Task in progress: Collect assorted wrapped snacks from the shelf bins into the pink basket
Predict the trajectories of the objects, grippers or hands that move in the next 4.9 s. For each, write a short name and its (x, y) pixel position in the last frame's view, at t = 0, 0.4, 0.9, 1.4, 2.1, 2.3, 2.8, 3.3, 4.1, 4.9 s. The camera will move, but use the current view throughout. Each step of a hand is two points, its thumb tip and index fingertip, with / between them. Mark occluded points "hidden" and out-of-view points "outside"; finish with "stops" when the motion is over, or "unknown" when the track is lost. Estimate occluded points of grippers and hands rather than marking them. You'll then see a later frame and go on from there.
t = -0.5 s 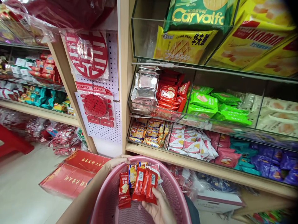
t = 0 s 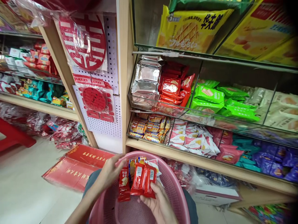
red snack packet: (150, 181) (144, 183) (143, 183) (147, 206) (145, 216) (143, 217) (144, 204) (145, 204) (145, 202) (146, 221)
red snack packet: (138, 179) (136, 180) (136, 183) (142, 200) (138, 209) (134, 212) hidden hidden hidden hidden
left hand: (128, 160)/(128, 155) (145, 184)/(141, 168) (144, 191)/(140, 171) (137, 202)/(149, 198) (121, 210)/(144, 195) (121, 214)/(144, 197) (116, 180)/(115, 168) (123, 176)/(123, 175) (119, 188)/(125, 173) outside/(152, 203)
right hand: (151, 182)/(150, 181) (144, 187)/(144, 176) (152, 188)/(148, 177) (152, 183)/(143, 183) (142, 192)/(137, 192) (141, 194)/(136, 191) (146, 188)/(139, 186) (148, 187)/(140, 184) (148, 186)/(139, 185) (146, 188)/(137, 189)

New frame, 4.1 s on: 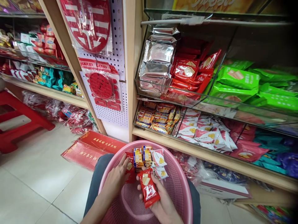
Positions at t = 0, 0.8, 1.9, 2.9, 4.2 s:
red snack packet: (149, 187) (149, 203) (152, 188) (151, 187) (151, 185)
red snack packet: hidden hidden (142, 181) (140, 184) (129, 163)
left hand: (125, 172)/(130, 159) (132, 206)/(155, 189) (143, 196)/(140, 170) (134, 200)/(136, 164) (126, 168)/(129, 151)
right hand: (152, 174)/(143, 171) (150, 175)/(141, 175) (153, 174)/(149, 169) (153, 175)/(148, 169) (157, 170)/(145, 170)

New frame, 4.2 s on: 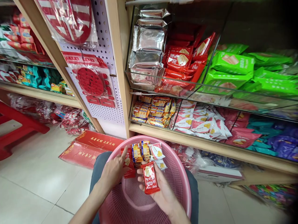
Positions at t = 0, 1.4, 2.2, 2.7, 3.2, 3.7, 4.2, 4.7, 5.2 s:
red snack packet: (150, 178) (146, 172) (147, 172) (148, 173) (150, 171) (151, 175) (150, 173) (143, 173) (144, 172)
left hand: (124, 165)/(127, 147) (136, 173)/(135, 176) (142, 189)/(148, 187) (135, 187)/(144, 187) (133, 186)/(144, 182) (138, 176)/(140, 175) (137, 176)/(139, 173) (132, 168)/(133, 164) (132, 181)/(138, 176)
right hand: (155, 164)/(143, 165) (148, 171)/(147, 167) (156, 165)/(144, 164) (151, 172)/(147, 161) (151, 177)/(149, 162) (151, 182)/(151, 163) (153, 178)/(150, 163) (152, 170)/(146, 165) (152, 168)/(146, 165)

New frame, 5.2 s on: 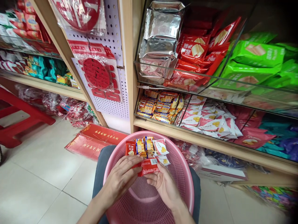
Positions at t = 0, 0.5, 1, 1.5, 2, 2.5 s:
red snack packet: (148, 167) (144, 161) (146, 161) (145, 163) (144, 163) (136, 155)
left hand: (136, 174)/(143, 170) (136, 172)/(138, 171) (134, 167)/(134, 160) (134, 164)/(130, 147) (134, 161)/(133, 147) (123, 157)/(128, 146)
right hand: (157, 163)/(150, 160) (161, 163)/(149, 161) (148, 168)/(149, 159) (147, 168)/(147, 160) (147, 169)/(147, 160) (138, 156)/(141, 149)

